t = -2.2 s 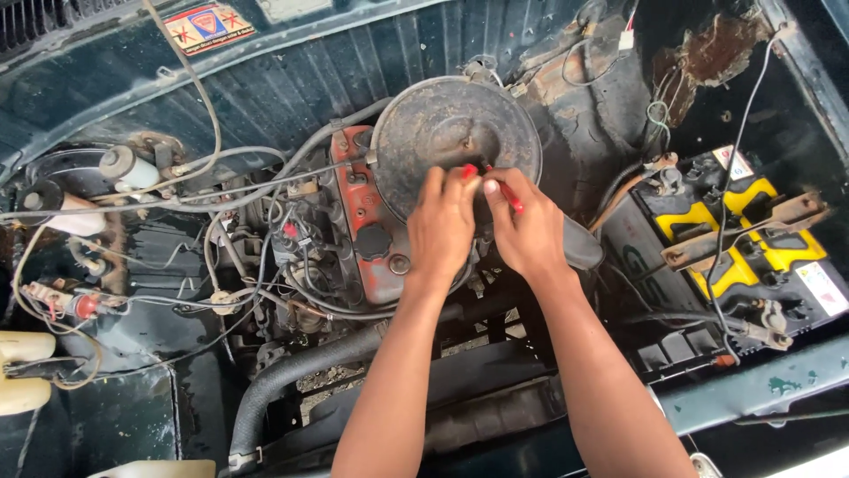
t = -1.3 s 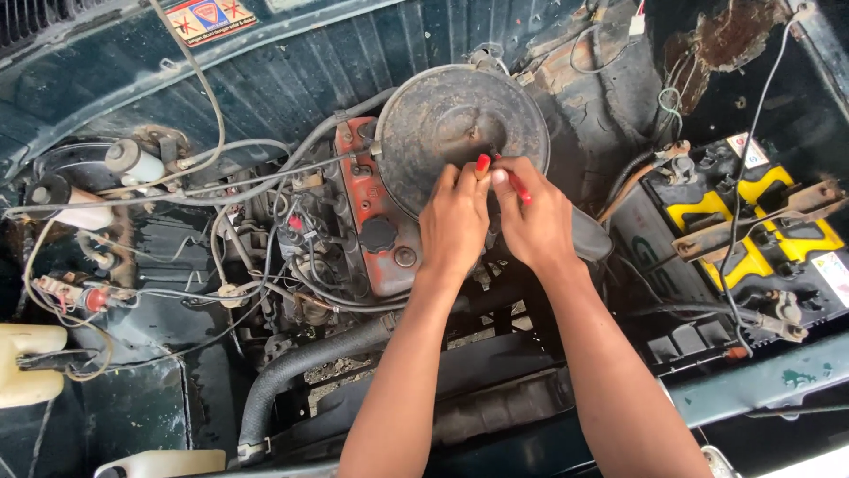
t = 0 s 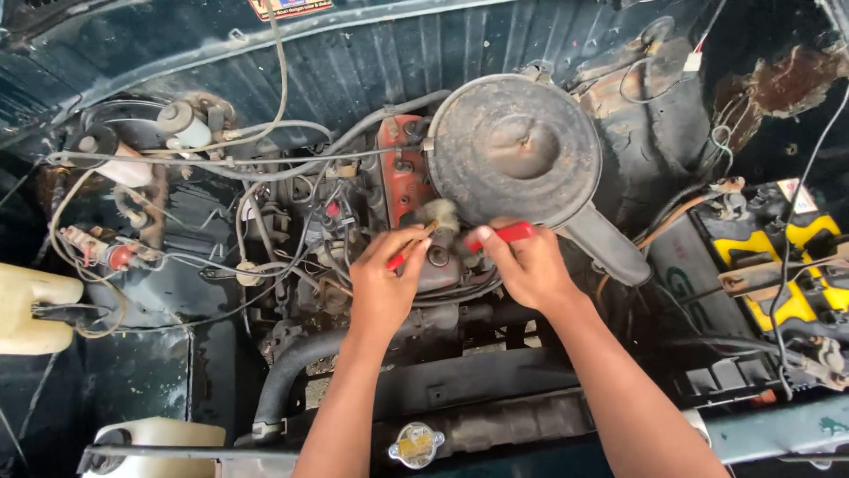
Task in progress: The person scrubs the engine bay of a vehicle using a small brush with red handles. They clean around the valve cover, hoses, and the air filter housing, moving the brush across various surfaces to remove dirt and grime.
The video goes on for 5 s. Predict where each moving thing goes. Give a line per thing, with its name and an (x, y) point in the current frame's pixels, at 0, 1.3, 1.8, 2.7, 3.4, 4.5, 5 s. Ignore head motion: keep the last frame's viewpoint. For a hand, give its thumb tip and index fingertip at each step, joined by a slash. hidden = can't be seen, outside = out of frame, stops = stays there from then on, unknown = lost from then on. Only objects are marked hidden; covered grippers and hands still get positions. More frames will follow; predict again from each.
red-handled brush with pale bristles: (422, 234) (438, 232) (432, 222) (452, 200) (458, 204) (465, 205) (467, 205)
red-handled brush with dark bristles: (499, 236) (502, 232) (514, 215) (525, 208) (534, 189) (528, 112) (553, 100)
left hand: (427, 240)/(429, 232) (438, 240)/(452, 222) (434, 234)/(447, 217) (460, 212)/(465, 196) (462, 215)/(468, 199) (468, 219)/(474, 200) (469, 222)/(476, 199)
right hand: (482, 229)/(482, 255) (476, 223)/(483, 230) (500, 211)/(497, 214) (524, 197)/(496, 208) (518, 186)/(513, 180) (514, 116)/(545, 142) (538, 98)/(570, 113)

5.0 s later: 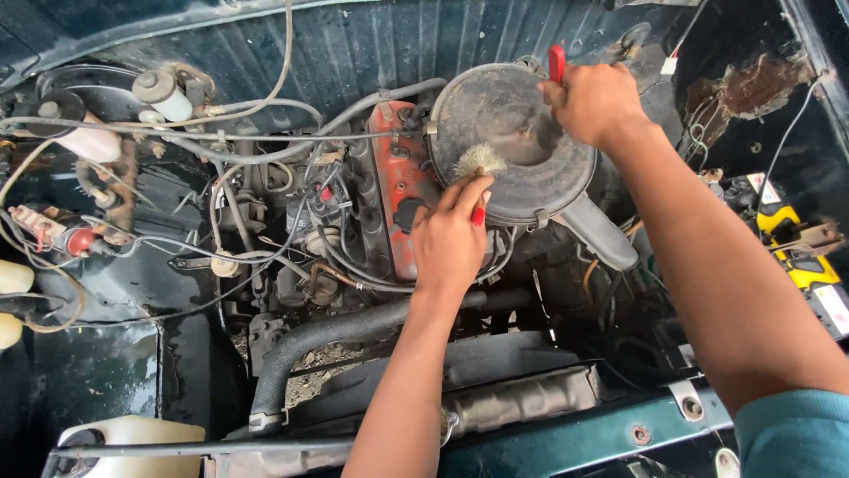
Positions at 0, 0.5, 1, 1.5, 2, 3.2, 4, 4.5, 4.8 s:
red-handled brush with dark bristles: (556, 88) (540, 97) (550, 83) (543, 101) (534, 90) (558, 103) (535, 91) (549, 103) (539, 97)
right hand: (543, 85)/(570, 102) (528, 84)/(528, 123) (548, 68)/(539, 96) (543, 82)/(523, 118) (524, 73)/(520, 118) (549, 97)/(549, 129) (523, 85)/(544, 95) (542, 98)/(539, 133) (527, 83)/(520, 123)

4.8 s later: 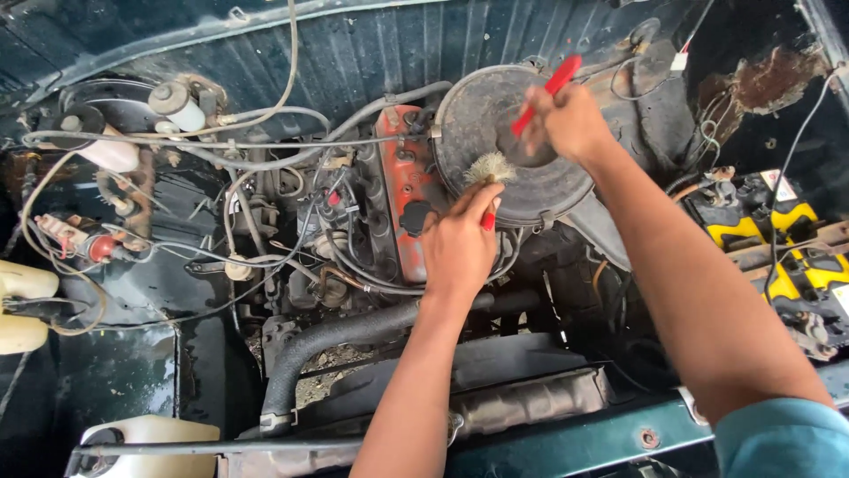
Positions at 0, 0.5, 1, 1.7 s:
red-handled brush with dark bristles: (541, 100) (528, 99) (556, 110) (527, 106)
left hand: (488, 207)/(499, 188) (489, 204)/(497, 189) (489, 209)/(499, 189) (482, 225)/(500, 192)
right hand: (528, 87)/(523, 127) (515, 91)/(515, 126) (550, 99)/(539, 130) (515, 104)/(523, 142)

